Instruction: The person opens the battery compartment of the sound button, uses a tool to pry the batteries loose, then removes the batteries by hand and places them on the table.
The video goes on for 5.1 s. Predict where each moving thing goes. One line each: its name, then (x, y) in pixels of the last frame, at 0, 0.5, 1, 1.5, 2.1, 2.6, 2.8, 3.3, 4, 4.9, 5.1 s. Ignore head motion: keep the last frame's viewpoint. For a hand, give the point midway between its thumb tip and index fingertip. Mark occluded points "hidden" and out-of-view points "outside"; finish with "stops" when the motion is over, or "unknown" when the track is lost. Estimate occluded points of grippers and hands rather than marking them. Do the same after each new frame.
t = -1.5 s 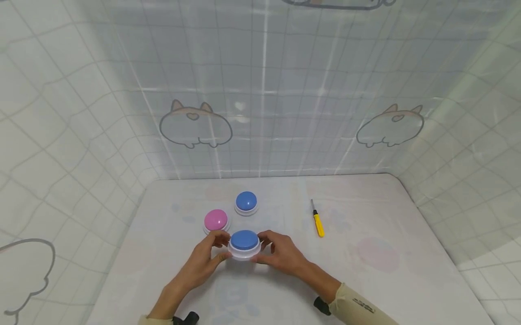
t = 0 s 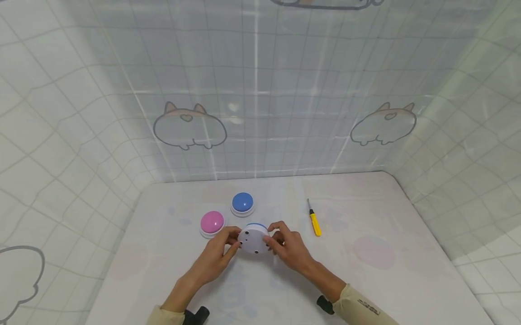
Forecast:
blue sound button with white base: (254, 238) (254, 240) (255, 243) (254, 245) (256, 239) (254, 239) (254, 240) (258, 243) (263, 244) (263, 250) (263, 250)
left hand: (233, 241) (238, 243) (239, 242) (237, 240) (242, 239) (238, 243) (239, 242) (241, 242) (243, 240) (250, 252) (252, 252)
right hand: (258, 237) (260, 236) (257, 237) (253, 240) (259, 234) (258, 235) (258, 235) (261, 238) (263, 238) (265, 248) (265, 249)

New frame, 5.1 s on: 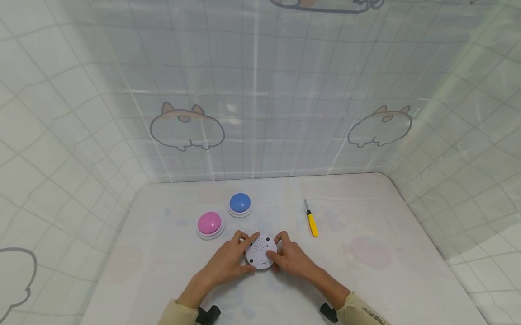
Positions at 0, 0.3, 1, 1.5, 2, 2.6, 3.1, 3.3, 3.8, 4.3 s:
right hand: (263, 251) (264, 253) (262, 250) (257, 257) stops

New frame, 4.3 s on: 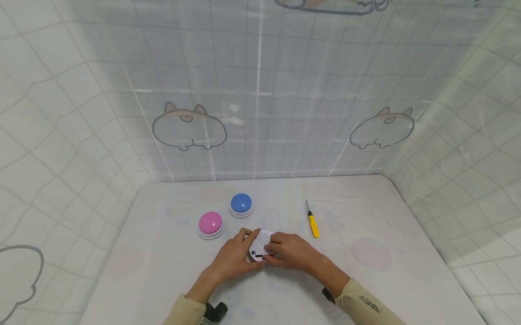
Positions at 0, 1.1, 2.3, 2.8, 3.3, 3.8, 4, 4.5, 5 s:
small white battery cover: (260, 251) (261, 252) (316, 219) (334, 212) (338, 211) (340, 209) stops
right hand: (257, 259) (258, 260) (312, 225) (334, 217) (339, 215) (341, 215) (341, 215) (322, 216) (303, 226)

